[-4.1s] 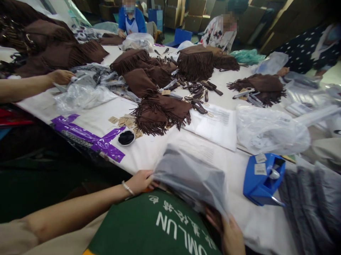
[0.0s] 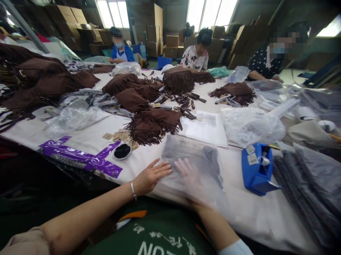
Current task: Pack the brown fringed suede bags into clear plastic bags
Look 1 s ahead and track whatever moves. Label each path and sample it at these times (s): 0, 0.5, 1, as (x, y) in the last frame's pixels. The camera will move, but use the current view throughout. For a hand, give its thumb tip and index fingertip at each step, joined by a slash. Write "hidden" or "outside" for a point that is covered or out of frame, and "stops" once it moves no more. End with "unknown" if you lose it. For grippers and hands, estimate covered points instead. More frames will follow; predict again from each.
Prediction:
brown fringed suede bag: (192, 161) (189, 155) (188, 163)
clear plastic bag: (192, 174) (189, 158) (189, 165)
left hand: (157, 178)/(173, 172) (156, 178)/(167, 175) (162, 165)/(168, 156)

